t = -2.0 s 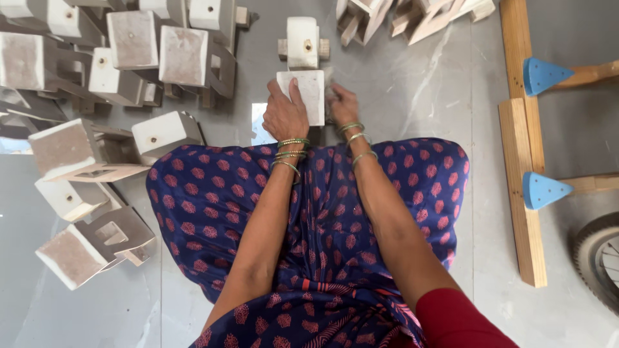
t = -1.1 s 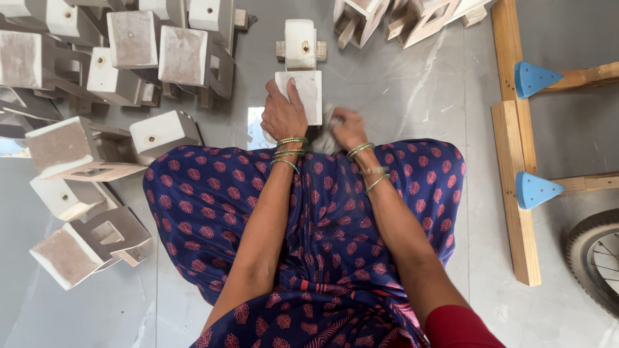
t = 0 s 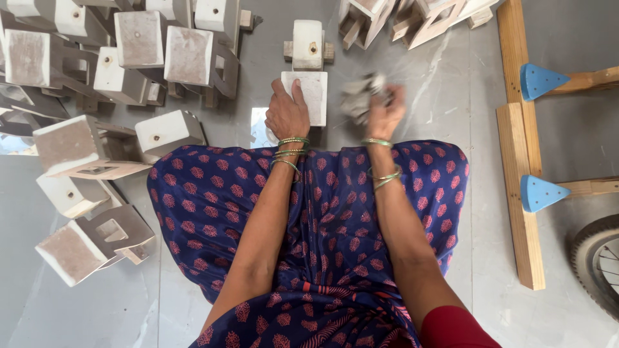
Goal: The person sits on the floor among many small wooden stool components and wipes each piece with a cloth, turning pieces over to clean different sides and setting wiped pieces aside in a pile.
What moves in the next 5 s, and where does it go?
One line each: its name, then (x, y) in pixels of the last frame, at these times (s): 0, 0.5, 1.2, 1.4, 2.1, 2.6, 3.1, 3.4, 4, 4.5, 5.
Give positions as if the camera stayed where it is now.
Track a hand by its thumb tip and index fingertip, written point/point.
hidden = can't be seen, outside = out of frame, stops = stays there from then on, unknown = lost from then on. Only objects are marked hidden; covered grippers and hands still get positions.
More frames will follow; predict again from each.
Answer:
white wooden tractor-shaped piece: (306, 75) (309, 73) (328, 76) (329, 74) (333, 75) (334, 79) (333, 81) stops
grey wiping cloth: (362, 97) (317, 71) (333, 110) (333, 109) (342, 97) (314, 111) (312, 94) (330, 89) (334, 89) (315, 129) (274, 106)
left hand: (297, 80)/(280, 83) (285, 110)/(281, 100) (312, 120)/(309, 107) (311, 118)/(307, 103) (333, 127)/(308, 101) (316, 121)/(314, 112) (313, 125)/(315, 112) (316, 125)/(316, 111) (315, 125)/(316, 112) (302, 130)/(302, 116) (276, 99)/(271, 95)
right hand: (375, 92)/(382, 84) (317, 84)/(306, 63) (338, 129)/(323, 113) (337, 126)/(322, 110) (360, 103)/(348, 81) (333, 126)/(315, 103) (322, 112)/(306, 89) (347, 104)/(333, 78) (349, 105)/(335, 77) (329, 137)/(316, 118) (329, 96)/(333, 71)

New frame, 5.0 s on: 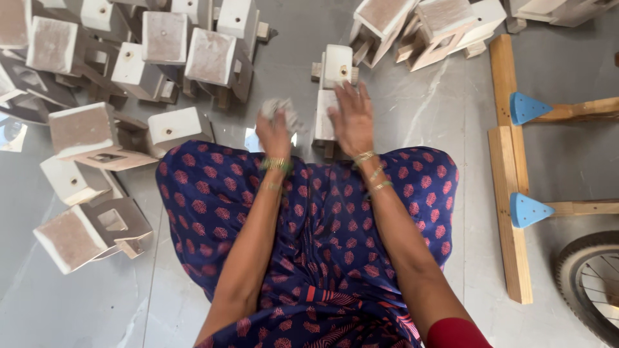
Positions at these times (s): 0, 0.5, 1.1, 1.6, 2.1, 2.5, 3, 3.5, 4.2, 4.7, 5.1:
grey wiping cloth: (280, 114) (300, 130) (305, 147) (293, 139) (297, 109) (300, 133) (302, 115) (299, 120) (298, 122) (294, 140) (299, 149)
left hand: (282, 108)/(278, 104) (305, 128)/(304, 125) (304, 127)/(308, 150) (297, 125)/(296, 139) (296, 98)/(301, 104) (304, 128)/(298, 127) (310, 115)/(310, 112) (305, 116)/(296, 111) (304, 127)/(300, 118) (291, 142)/(294, 143) (298, 146)/(298, 145)
right hand: (334, 108)/(339, 85) (331, 110)/(330, 89) (330, 112)/(328, 92) stops

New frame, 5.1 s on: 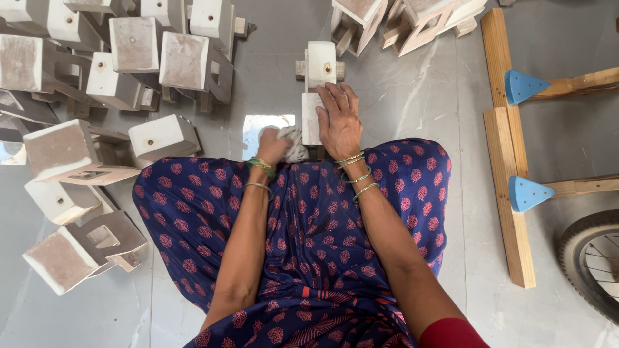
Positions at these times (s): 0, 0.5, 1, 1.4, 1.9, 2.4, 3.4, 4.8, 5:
grey wiping cloth: (292, 144) (293, 143) (294, 139) (290, 124) (335, 85) (329, 97) (318, 120) (302, 132) (306, 156)
left hand: (290, 142)/(290, 140) (294, 143)/(295, 141) (296, 142)/(297, 143) (288, 128)/(293, 121) (317, 145)/(302, 113) (313, 139)/(307, 121) (307, 138)/(303, 126) (303, 138)/(301, 127) (298, 138)/(300, 119)
right hand: (320, 109)/(319, 88) (320, 109)/(319, 88) (321, 110)/(320, 88) (311, 120)/(320, 87) (334, 104)/(324, 80) (330, 129)/(316, 112) (345, 96)/(340, 88) (316, 141)/(305, 125) (333, 159)/(314, 148)

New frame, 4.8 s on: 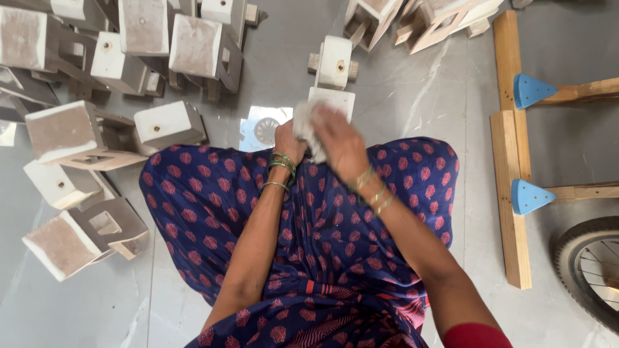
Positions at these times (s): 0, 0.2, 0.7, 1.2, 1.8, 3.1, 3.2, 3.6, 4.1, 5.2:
white wooden tractor-shaped piece: (331, 93) (331, 92) (326, 94) (308, 95) (309, 95) (313, 108) (313, 108) (313, 100) stops
grey wiping cloth: (309, 126) (312, 150) (319, 133) (367, 94) (339, 77) (362, 115) (344, 110) (322, 86) (319, 105) (317, 102)
left hand: (307, 132)/(305, 120) (302, 131)/(305, 113) (303, 114)/(309, 116) (271, 78)/(269, 75) (291, 81)/(282, 61) (300, 88)/(296, 78) (300, 86)/(295, 77) (298, 83)/(292, 73) stops
right hand: (323, 135)/(313, 119) (339, 154)/(320, 143) (340, 137)/(325, 125) (382, 84)/(384, 75) (346, 96)/(338, 73) (348, 92)/(350, 94) (335, 95)/(337, 95) (322, 93)/(322, 83) (313, 106)/(312, 100) (314, 115)/(314, 115)

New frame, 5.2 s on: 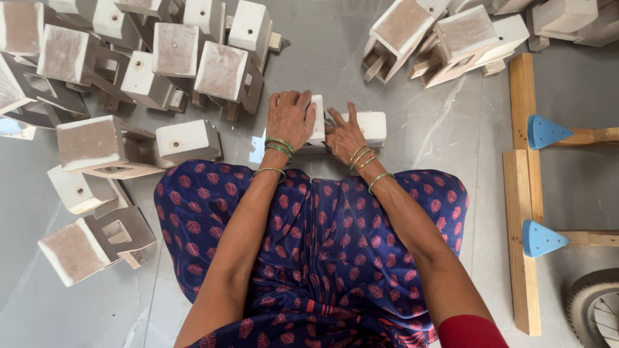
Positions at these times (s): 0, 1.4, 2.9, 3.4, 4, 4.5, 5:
grey wiping cloth: (331, 126) (332, 132) (332, 135) (332, 135) (333, 136) (336, 117) (358, 120)
right hand: (327, 137)/(326, 137) (331, 135)/(329, 129) (329, 140)/(328, 135) (327, 136)/(326, 130) (332, 136)/(329, 129) (339, 126)/(339, 115) (338, 126)/(341, 103)

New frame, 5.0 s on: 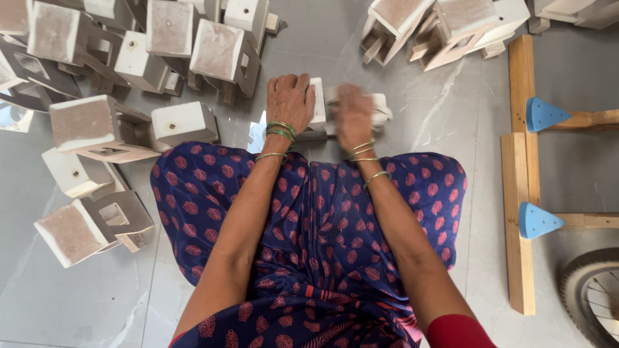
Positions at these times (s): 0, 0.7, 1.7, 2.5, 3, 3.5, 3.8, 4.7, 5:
grey wiping cloth: (356, 106) (356, 102) (351, 98) (385, 92) (392, 113) (385, 133) (394, 106) (389, 113) (335, 124)
left hand: (312, 89)/(307, 80) (311, 88)/(307, 78) (311, 88)/(307, 78) (311, 88)/(307, 79) (311, 88)/(305, 79) (312, 86)/(306, 78) (312, 87)/(305, 80) (308, 88)/(299, 83) (306, 86)/(294, 77)
right hand: (336, 112)/(340, 89) (363, 108)/(369, 97) (340, 107)/(339, 88) (391, 95)/(396, 78) (390, 101)/(396, 100) (391, 112)/(397, 114) (389, 96)/(395, 91) (394, 94)/(398, 95) (332, 113)/(348, 109)

